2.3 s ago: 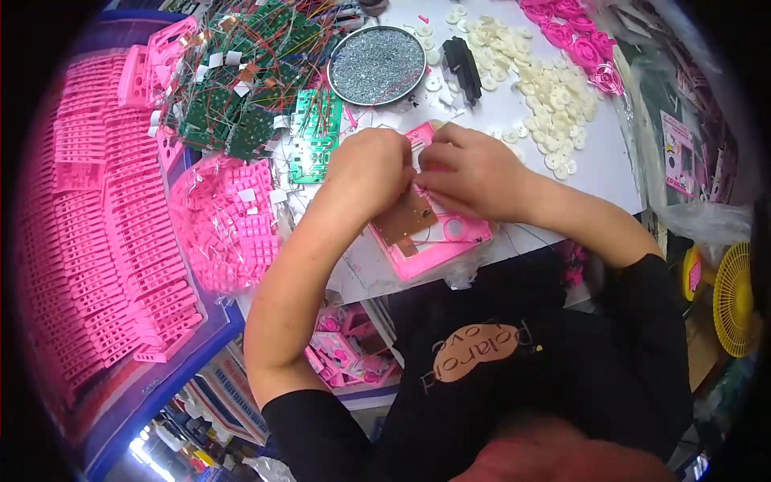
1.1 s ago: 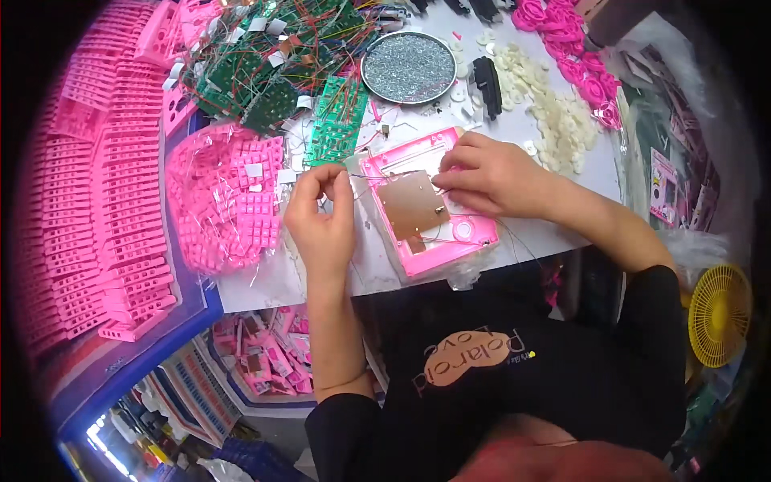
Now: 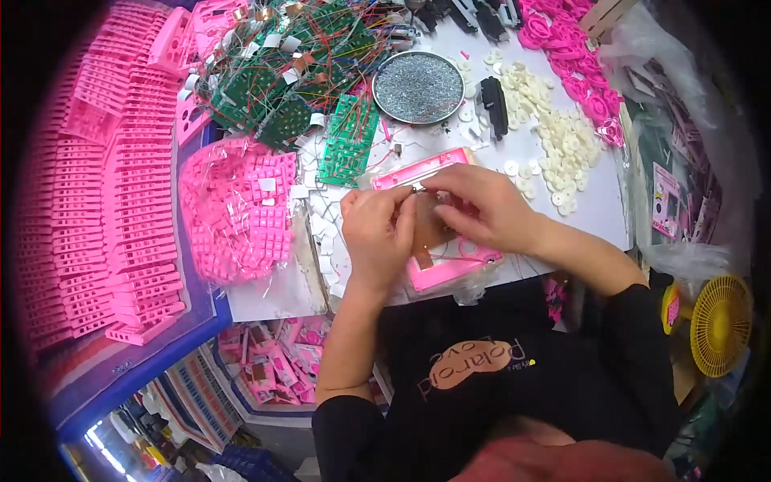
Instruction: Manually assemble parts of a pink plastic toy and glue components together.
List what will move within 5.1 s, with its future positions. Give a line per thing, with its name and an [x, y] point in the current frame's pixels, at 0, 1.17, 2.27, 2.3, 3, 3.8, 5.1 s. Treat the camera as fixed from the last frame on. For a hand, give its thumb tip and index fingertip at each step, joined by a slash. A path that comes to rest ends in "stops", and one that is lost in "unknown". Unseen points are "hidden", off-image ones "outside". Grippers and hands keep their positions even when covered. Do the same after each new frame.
black and grey plastic mechanism: [494, 106] [450, 215] [430, 227] [430, 227] [434, 212] stops
left hand: [411, 200]/[407, 195] [398, 205]/[395, 202] [413, 225]/[414, 204] [414, 222]/[412, 203] [406, 144]/[398, 141] [417, 111]/[388, 121] [406, 203]/[410, 197]
right hand: [440, 210]/[430, 187] [474, 219]/[455, 184] [447, 235]/[428, 212] [447, 234]/[429, 213] [498, 155]/[483, 107] [484, 77]/[495, 14] [452, 224]/[440, 188]

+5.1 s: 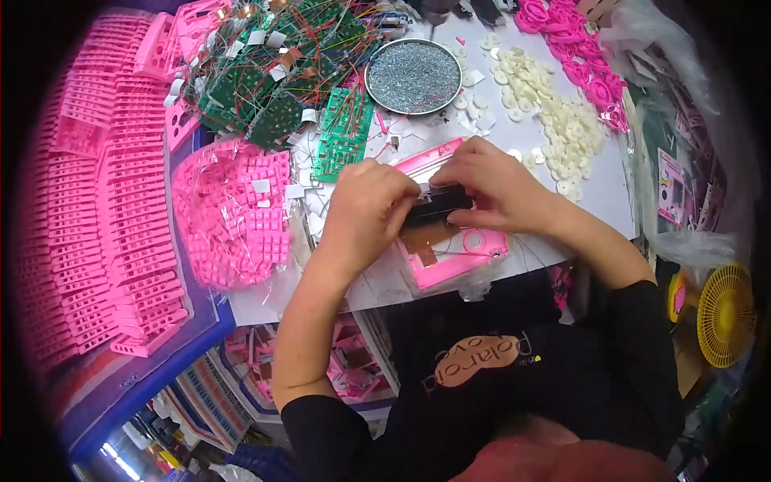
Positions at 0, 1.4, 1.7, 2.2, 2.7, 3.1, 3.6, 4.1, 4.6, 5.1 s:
black and grey plastic mechanism: [438, 206] [435, 216] [441, 213] [445, 212] [454, 203] [443, 204] [440, 219] [436, 220] [447, 208] [420, 175]
electric screwdriver: [436, 8] [436, 8] [436, 8] [399, 10] [653, 127] [629, 224] [597, 186] [591, 223] [551, 19] [551, 19]
left hand: [407, 198]/[410, 192] [423, 208]/[414, 203] [425, 202]/[416, 196] [420, 72]/[405, 79] [440, 225]/[433, 219] [447, 239]/[447, 231] [440, 239]/[418, 207] [444, 234]/[422, 206] [437, 234]/[422, 202] [427, 226]/[402, 187]
right hand: [455, 219]/[441, 181] [476, 228]/[437, 203] [478, 217]/[446, 180] outside [558, 160]/[545, 110] [492, 280]/[496, 233] [443, 230]/[444, 191] [435, 238]/[439, 213] [476, 248]/[420, 149] [434, 156]/[450, 154]

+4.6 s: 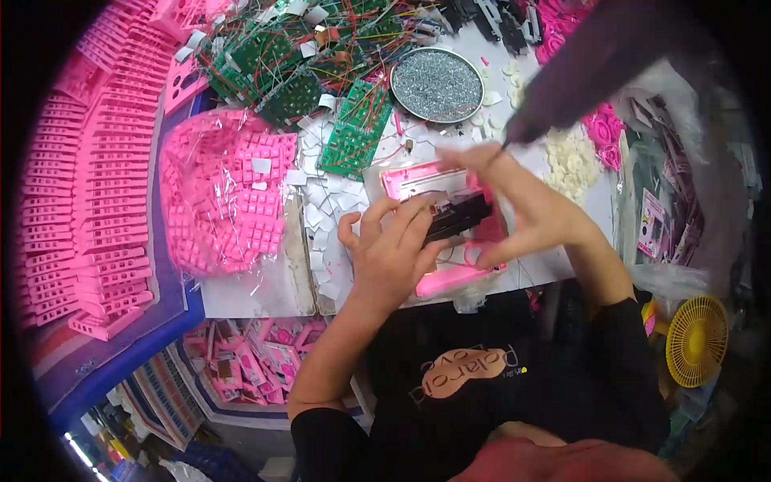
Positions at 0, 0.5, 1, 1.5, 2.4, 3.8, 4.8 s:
black and grey plastic mechanism: [455, 217] [437, 180] [440, 172] [463, 166] [463, 166] hidden hidden
electric screwdriver: [593, 63] [593, 62] [594, 62] [595, 61] [638, 190] hidden [548, 55]
left hand: [438, 242]/[432, 207] [428, 233]/[412, 190] [432, 225]/[418, 186] [432, 88]/[421, 90] [463, 209]/[462, 200] [271, 373]/[255, 350] [461, 254]/[456, 231]
right hand: [481, 260]/[446, 154] [450, 164]/[461, 166] [461, 183]/[455, 159] [510, 94]/[498, 26] [528, 214]/[529, 142] [567, 68]/[576, 39] [483, 219]/[492, 211]

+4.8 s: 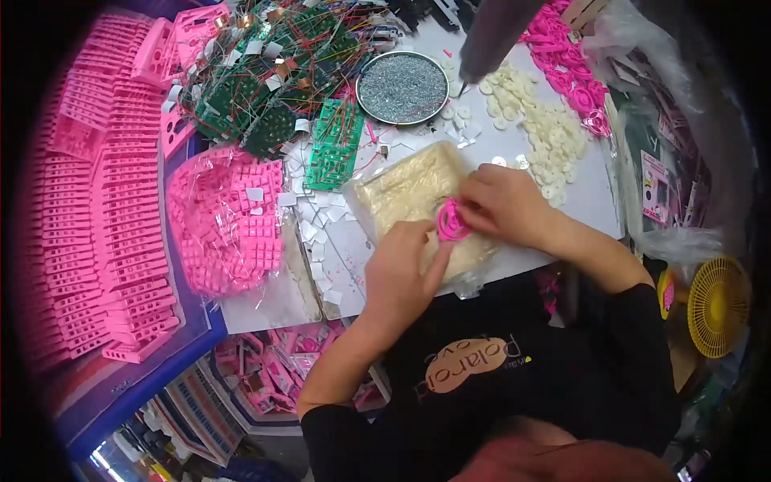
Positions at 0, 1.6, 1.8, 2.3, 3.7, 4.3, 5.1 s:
pink toy panel with keypad holes: hidden [81, 210] [304, 246] [412, 199] [421, 207] [422, 213] [384, 228]
printed Hello Kitty card: hidden hidden hidden [583, 151] [402, 239] [397, 242] [390, 250]
left hand: [446, 248]/[437, 227] [75, 228]/[65, 215] [233, 308]/[212, 269] [347, 258]/[365, 231] [386, 257]/[314, 220] [393, 262]/[325, 229] [312, 229]/[313, 210]
right hand: [464, 211]/[472, 202] [620, 89]/[621, 85] [617, 71]/[618, 65] [642, 135]/[636, 128] [440, 246]/[415, 193] [444, 277]/[417, 189] [446, 276]/[416, 231]

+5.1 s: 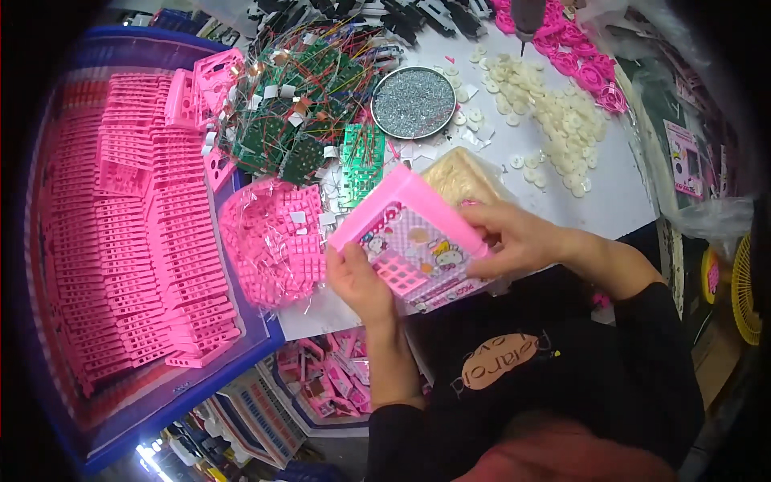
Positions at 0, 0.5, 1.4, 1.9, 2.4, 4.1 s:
electric screwdriver: [528, 14] [528, 14] [528, 14] [528, 14] [528, 14] [556, 44]
pink toy panel with keypad holes: [412, 236] [414, 221] [450, 225] [451, 216] [454, 220] [467, 221]
printed Hello Kitty card: [419, 255] [415, 237] hidden hidden hidden hidden
small white plastic disc: hidden hidden hidden hidden [472, 122] [475, 221]
left hand: [349, 243]/[349, 226] [361, 250]/[379, 241] [413, 272]/[426, 250] [474, 278]/[474, 242] [476, 277]/[472, 245] [461, 197]/[462, 191]
right hand: [470, 276]/[442, 237] [480, 269]/[451, 207] [498, 205]/[477, 184] [497, 207]/[478, 187] [471, 115]/[474, 108] [476, 130]/[462, 104]

